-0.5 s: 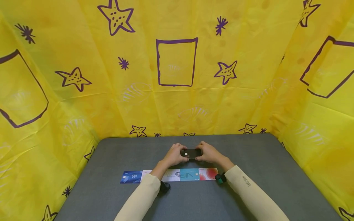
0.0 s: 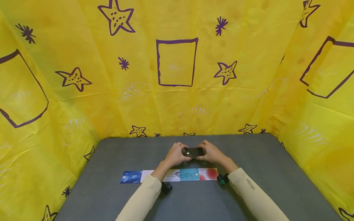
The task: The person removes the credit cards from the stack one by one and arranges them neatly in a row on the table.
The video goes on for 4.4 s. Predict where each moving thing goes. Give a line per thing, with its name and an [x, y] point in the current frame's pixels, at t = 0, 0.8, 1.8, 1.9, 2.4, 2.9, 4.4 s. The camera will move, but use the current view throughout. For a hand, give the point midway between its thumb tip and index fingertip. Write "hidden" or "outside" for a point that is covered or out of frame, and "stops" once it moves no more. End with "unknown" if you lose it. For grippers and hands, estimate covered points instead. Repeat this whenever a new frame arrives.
black credit card: [194, 152] [199, 154] [209, 159] [211, 160] [218, 164] [223, 167] [227, 172]
left hand: [188, 155] [194, 157] [204, 162] [206, 163] [213, 167] [217, 171] [220, 176]
right hand: [195, 155] [202, 157] [213, 162] [214, 163] [221, 167] [226, 170] [229, 176]

